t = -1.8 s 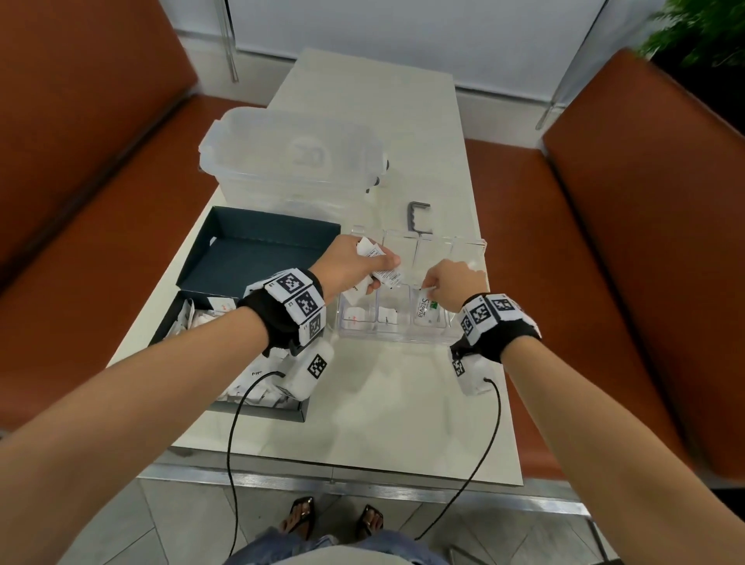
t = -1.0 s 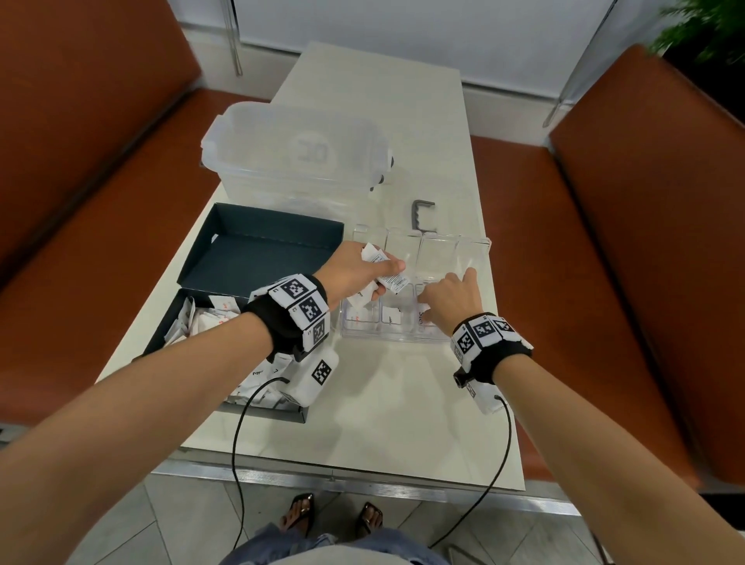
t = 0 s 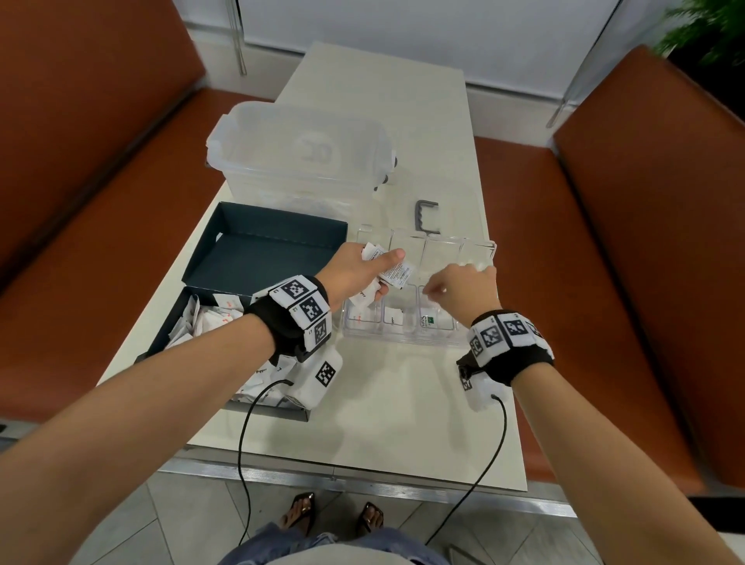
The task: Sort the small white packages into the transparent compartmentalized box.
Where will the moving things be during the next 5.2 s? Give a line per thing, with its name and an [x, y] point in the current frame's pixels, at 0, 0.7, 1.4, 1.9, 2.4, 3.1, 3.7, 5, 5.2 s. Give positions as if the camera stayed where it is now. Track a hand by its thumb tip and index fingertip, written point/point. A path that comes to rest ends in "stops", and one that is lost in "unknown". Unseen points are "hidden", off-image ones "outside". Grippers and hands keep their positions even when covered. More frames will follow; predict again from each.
bunch of small white packets: [378, 269] [387, 256] [378, 266] [372, 273] [373, 276] [376, 281] [382, 293] [379, 277] [365, 275]
white and green Stevia packet: [395, 274] [416, 255] [433, 305] [430, 315] [427, 318] stops
small white pepper packet: hidden hidden hidden hidden hidden hidden [412, 266] [423, 249] [410, 297]
left hand: [402, 250]/[394, 269] [414, 245]/[407, 249] [407, 256]/[403, 261] [401, 260]/[398, 265] [403, 261]/[400, 267] [389, 225]/[402, 263] [406, 263]/[415, 271] [404, 255]/[406, 264] [386, 252]/[387, 264]
right hand: [430, 285]/[423, 289] [434, 260]/[423, 251] [442, 293]/[430, 291] [435, 310]/[426, 297] [420, 316]/[427, 300] [426, 289]/[422, 285] [421, 261]/[426, 261] [436, 247]/[436, 244] [414, 280]/[413, 274]

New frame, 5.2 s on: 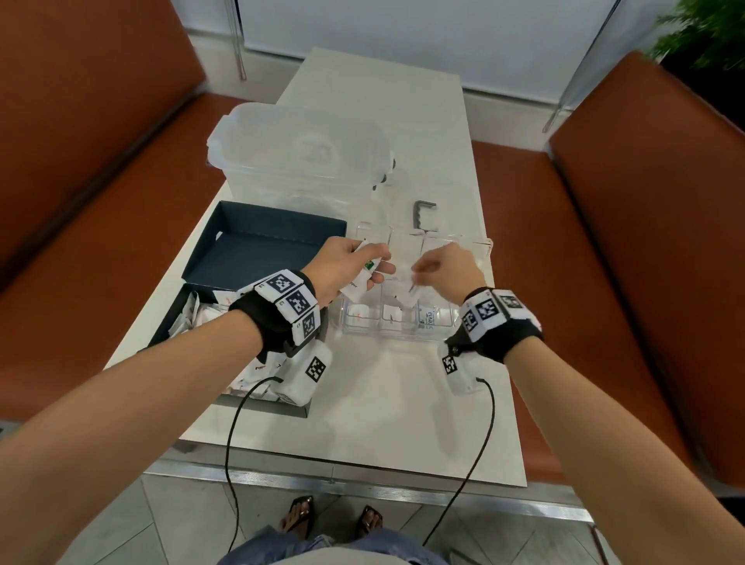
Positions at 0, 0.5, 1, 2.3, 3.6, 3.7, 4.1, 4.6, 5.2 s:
bunch of small white packets: [364, 271] [356, 280] [357, 276] [375, 260] [353, 261] [352, 261] [353, 264] [374, 272] [394, 270]
small white pepper packet: [409, 292] [393, 311] [391, 314] [393, 313] hidden hidden hidden hidden hidden
small white pepper packet: hidden hidden hidden [405, 261] [393, 312] stops
left hand: [385, 248]/[387, 261] [381, 251]/[382, 264] [375, 232]/[382, 259] [396, 254]/[402, 258] [365, 250]/[376, 254] [365, 250]/[375, 254] [359, 246]/[379, 257] [379, 240]/[398, 259] [389, 218]/[422, 254]
right hand: [413, 277]/[412, 271] [388, 301]/[389, 295] [390, 304]/[388, 292] [417, 251]/[423, 248] [392, 303]/[388, 299] [392, 308]/[388, 300] [391, 290]/[392, 290] [390, 252]/[393, 249] [397, 251]/[400, 254]

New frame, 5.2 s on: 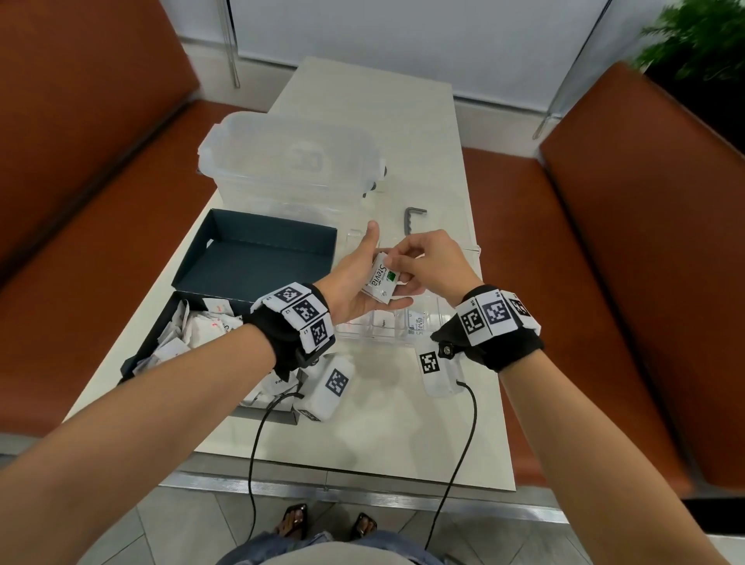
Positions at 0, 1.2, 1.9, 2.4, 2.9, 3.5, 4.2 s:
bunch of small white packets: [382, 277] [408, 265] [404, 261] [420, 317] [414, 319] [421, 320] [421, 320]
left hand: [378, 225]/[411, 260] [405, 258]/[410, 258] [408, 261]/[414, 258] [392, 276]/[396, 276] [386, 283]/[390, 283] [374, 266]/[381, 269] [199, 296]/[200, 275]
right hand: [386, 258]/[389, 261] [428, 249]/[428, 244] [421, 250]/[421, 243] [425, 302]/[418, 304] [419, 310]/[417, 306] [440, 266]/[432, 271] [238, 313]/[239, 313]

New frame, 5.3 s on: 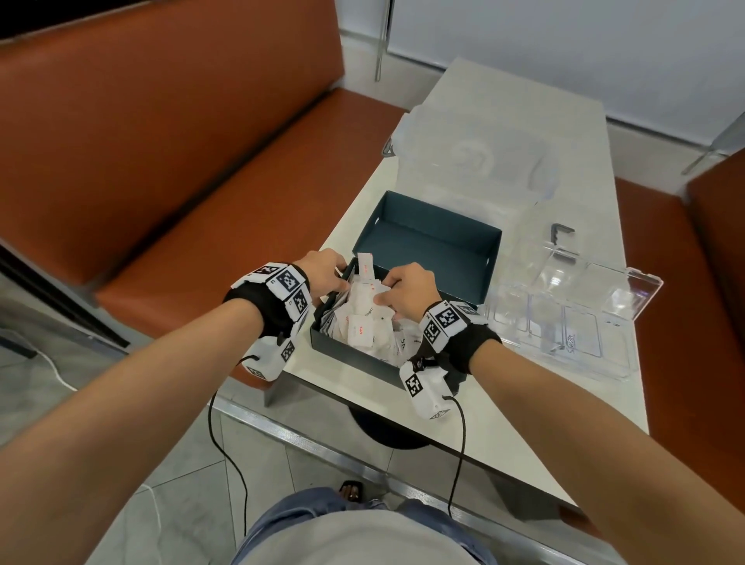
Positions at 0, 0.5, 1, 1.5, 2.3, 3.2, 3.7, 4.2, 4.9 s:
handful of mixed white packets: [365, 288] [397, 285] [440, 264] [520, 241] [567, 268] [537, 273] [538, 274] [559, 282] [547, 285]
white and green Stevia packet: hidden [407, 297] [454, 276] [547, 252] [640, 289] [573, 333] [575, 337] [588, 341] [588, 341]
white and green Stevia packet: hidden [391, 283] [437, 259] [529, 233] [586, 258] [553, 266] [553, 265] [577, 274] [623, 298]
white salt packet with orange print: [365, 264] [396, 258] [451, 231] [555, 208] [583, 234] [548, 242] [549, 242] [577, 249] [564, 251]
left hand: [347, 287]/[345, 274] [347, 288]/[344, 273] [385, 224]/[378, 213] [547, 195]/[561, 230] [586, 269]/[583, 264] [554, 273]/[549, 266] [555, 273]/[551, 266] [586, 283]/[581, 277] [563, 271]/[572, 277]
right hand: [376, 297]/[381, 293] [412, 291]/[414, 290] [459, 270]/[459, 268] [544, 249]/[540, 242] [643, 283]/[641, 277] [576, 328]/[565, 313] [570, 342]/[563, 320] [576, 273]/[580, 271] [630, 293]/[631, 293]

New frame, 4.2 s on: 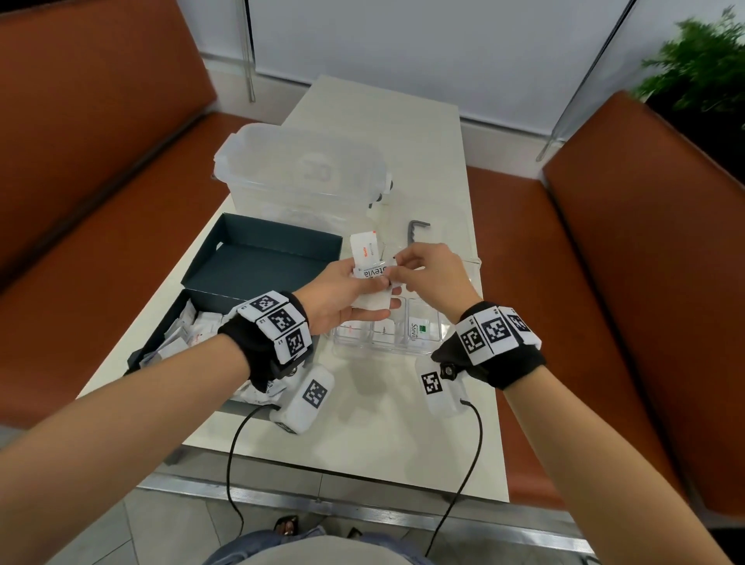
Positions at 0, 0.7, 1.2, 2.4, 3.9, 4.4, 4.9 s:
handful of mixed white packets: [371, 280] [365, 285] [362, 290] [367, 302] [323, 277] [337, 251] [359, 266]
white and green Stevia packet: [374, 270] [430, 284] [421, 305] stops
white salt packet with orange print: [365, 248] [359, 251] [355, 257] [378, 261] [351, 324] stops
small white packet with dark print: hidden hidden hidden hidden hidden [362, 238] [390, 272]
left hand: [390, 277]/[393, 272] [374, 269]/[387, 273] [370, 275]/[383, 279] [378, 281]/[388, 283] [319, 280]/[330, 256] [358, 251]/[352, 235] [381, 272]/[377, 257]
right hand: [385, 268]/[391, 265] [445, 277]/[445, 278] [430, 297]/[428, 298] [386, 252]/[385, 254] [351, 281]/[346, 283] [378, 241]/[378, 239] [397, 257]/[400, 244]

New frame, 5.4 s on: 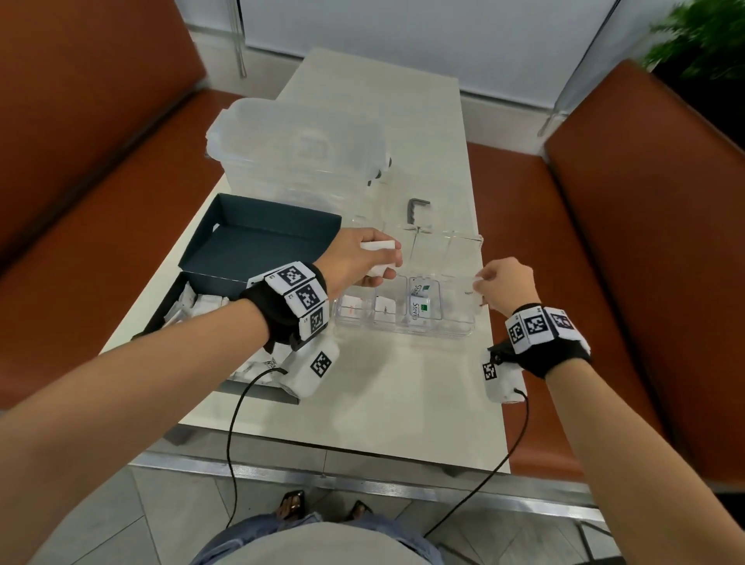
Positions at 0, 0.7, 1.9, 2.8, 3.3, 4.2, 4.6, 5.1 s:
handful of mixed white packets: [378, 255] [398, 262] [400, 262] [398, 261] [353, 235] [329, 239] [343, 245] [359, 253]
small white packet with dark print: [475, 291] [454, 310] [455, 311] [455, 311] hidden hidden hidden hidden
white salt packet with orange print: hidden hidden hidden [422, 249] [398, 268] [349, 303] stops
small white pepper packet: hidden hidden hidden hidden [358, 225] [333, 226] [352, 232] [407, 262]
left hand: [400, 254]/[399, 248] [419, 261]/[418, 256] [414, 245]/[416, 248] [403, 230]/[419, 246] [347, 243]/[360, 231] [323, 235]/[337, 231] [337, 239]/[355, 239] [358, 252]/[370, 240]
right hand: [480, 279]/[476, 281] [461, 293]/[449, 296] [458, 301]/[456, 309] [435, 238]/[430, 235] [410, 253]/[402, 252] [348, 297]/[354, 288] [376, 215]/[370, 218] [416, 249]/[414, 245]

